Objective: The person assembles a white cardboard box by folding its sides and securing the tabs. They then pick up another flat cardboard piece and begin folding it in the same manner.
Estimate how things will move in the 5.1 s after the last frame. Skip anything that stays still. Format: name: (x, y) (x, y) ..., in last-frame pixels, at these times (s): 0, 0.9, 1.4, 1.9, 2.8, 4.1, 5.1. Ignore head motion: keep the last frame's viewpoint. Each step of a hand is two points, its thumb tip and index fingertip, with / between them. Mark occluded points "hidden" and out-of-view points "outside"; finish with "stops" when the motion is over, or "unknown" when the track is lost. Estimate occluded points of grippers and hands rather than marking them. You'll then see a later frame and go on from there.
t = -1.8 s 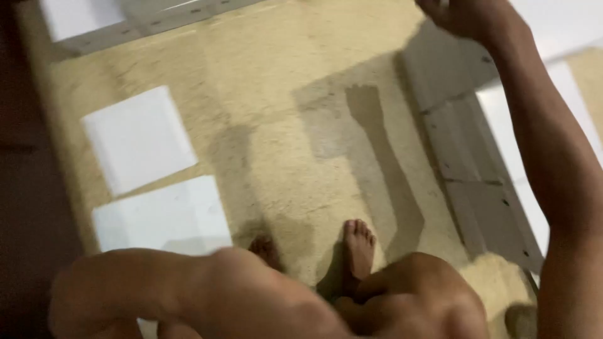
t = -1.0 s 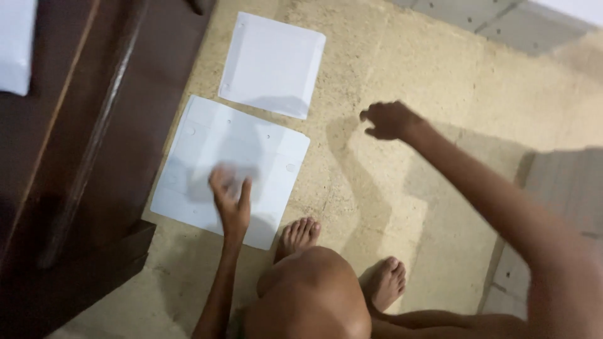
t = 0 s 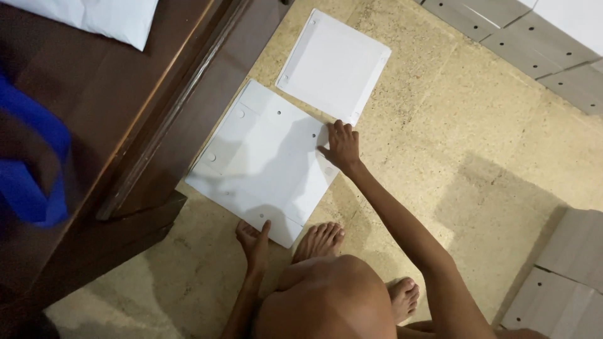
white cardboard box blank with grey inside: (267, 162) (277, 169) (324, 153) (427, 155) (432, 202) (572, 237) (439, 196)
left hand: (271, 216)/(246, 219) (244, 219)/(238, 214) (284, 203)/(264, 202) (361, 171)/(348, 161) (378, 191)/(378, 179) (512, 231)/(499, 193) (407, 198)/(400, 167)
right hand: (320, 149)/(328, 128) (334, 133)/(332, 126) (397, 132)/(399, 126) (499, 181)/(505, 173) (457, 252)/(461, 250) (492, 277)/(500, 245) (451, 238)/(472, 230)

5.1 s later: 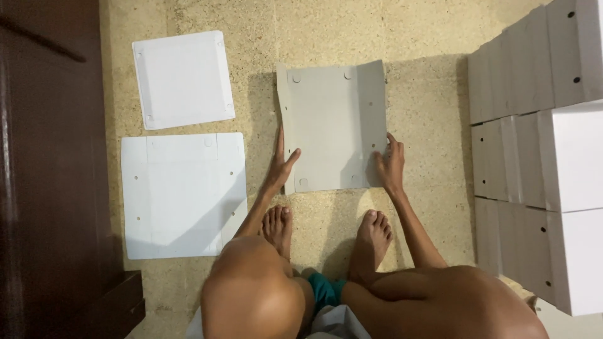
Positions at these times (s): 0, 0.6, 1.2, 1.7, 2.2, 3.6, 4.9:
white cardboard box blank with grey inside: (333, 127) (325, 131) (327, 133) (327, 133) (328, 134) stops
left hand: (299, 149)/(282, 126) (314, 161)/(302, 132) (317, 171)/(305, 139) (318, 171)/(308, 140) (317, 168)/(310, 140) (306, 132)/(294, 113) (278, 203)/(283, 176)
right hand: (376, 153)/(389, 135) (356, 158)/(356, 137) (350, 169)/(354, 143) (348, 170)/(352, 145) (349, 169)/(351, 146) (356, 132)/(361, 120) (379, 200)/(371, 179)

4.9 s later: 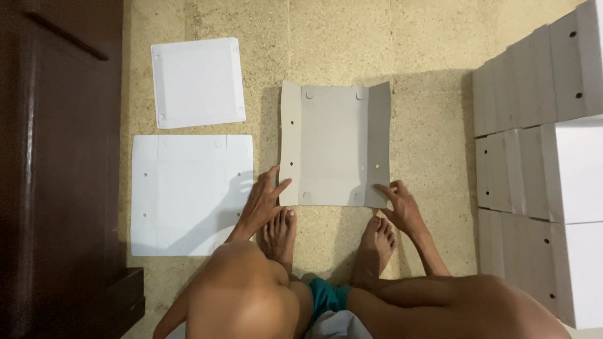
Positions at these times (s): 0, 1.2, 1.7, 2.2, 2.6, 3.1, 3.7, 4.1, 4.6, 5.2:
left hand: (283, 206)/(290, 179) (303, 178)/(305, 170) (306, 178)/(304, 161) (315, 174)/(301, 158) (311, 170)/(300, 164) (309, 169)/(298, 165) (307, 168)/(298, 163) (307, 168)/(298, 162) (304, 183)/(280, 166) (291, 165)/(264, 151)
right hand: (383, 208)/(376, 186) (363, 182)/(364, 176) (354, 181)/(351, 171) (360, 175)/(390, 158) (364, 168)/(373, 170) (360, 171)/(367, 172) (362, 171)/(368, 171) (364, 171)/(369, 171) (363, 178)/(371, 164) (327, 200)/(333, 203)

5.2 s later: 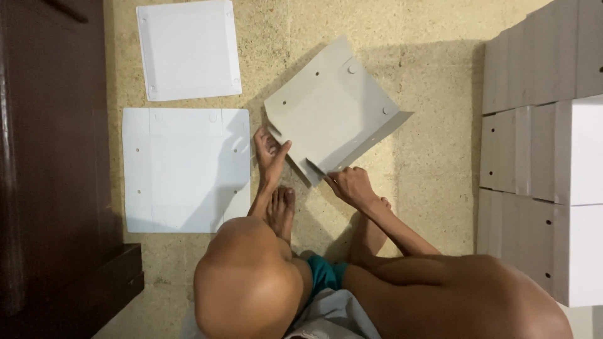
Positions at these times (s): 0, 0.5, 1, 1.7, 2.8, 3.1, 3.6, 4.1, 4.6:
white cardboard box blank with grey inside: (334, 111) (343, 108) (346, 107) (348, 108) (350, 106) (352, 103) (352, 111) (356, 120) (361, 120)
left hand: (290, 143)/(262, 128) (306, 140)/(290, 127) (308, 151)/(299, 141) (310, 150)/(301, 143) (315, 149)/(309, 148) (320, 151)/(314, 148) (303, 145)/(289, 134) (306, 147)/(298, 127) (306, 151)/(287, 136)
right hand: (327, 180)/(333, 183) (311, 163)/(319, 165) (315, 167)/(317, 156) (313, 161)/(316, 152) (315, 161)/(316, 150) (313, 164)/(318, 150) (343, 178)/(342, 174) (323, 166)/(324, 144) (322, 142)/(318, 136)

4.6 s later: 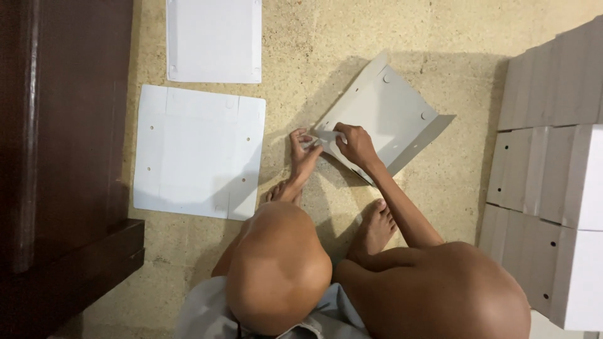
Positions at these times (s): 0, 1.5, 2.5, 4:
white cardboard box blank with grey inside: (379, 121) (379, 127) (379, 126) (368, 113)
left hand: (321, 145)/(303, 129) (326, 141)/(321, 137) (321, 145)/(315, 135) (332, 159)/(338, 148)
right hand: (337, 139)/(334, 132) (332, 144)/(324, 135) (323, 156)/(325, 138) (352, 172)/(349, 170)

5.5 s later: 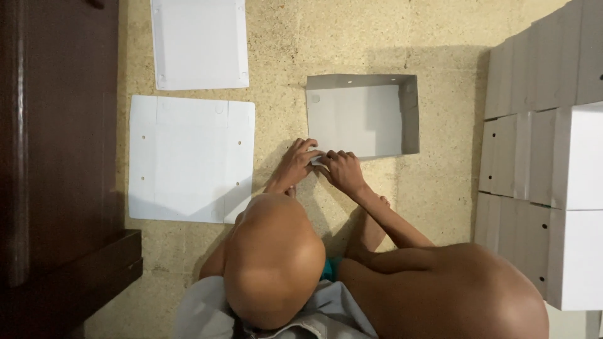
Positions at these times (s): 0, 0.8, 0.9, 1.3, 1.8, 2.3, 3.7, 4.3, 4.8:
white cardboard box blank with grey inside: (363, 118) (361, 118) (360, 118) (361, 118) (365, 119) (366, 119) (367, 119) (371, 118) (378, 118)
left hand: (314, 166)/(320, 156) (325, 155)/(321, 142) (325, 155)/(322, 141) (325, 154)/(322, 137) (322, 90)/(313, 82) (320, 84)/(321, 78) (346, 94)/(336, 77) (321, 150)/(316, 135) (336, 150)/(331, 136)
right hand: (320, 170)/(323, 163) (349, 147)/(345, 128) (341, 150)/(341, 144) (340, 171)/(352, 159) (342, 161)/(349, 157) (341, 164)/(348, 157) (341, 165)/(346, 154) (336, 158)/(347, 154) (341, 158)/(342, 152)

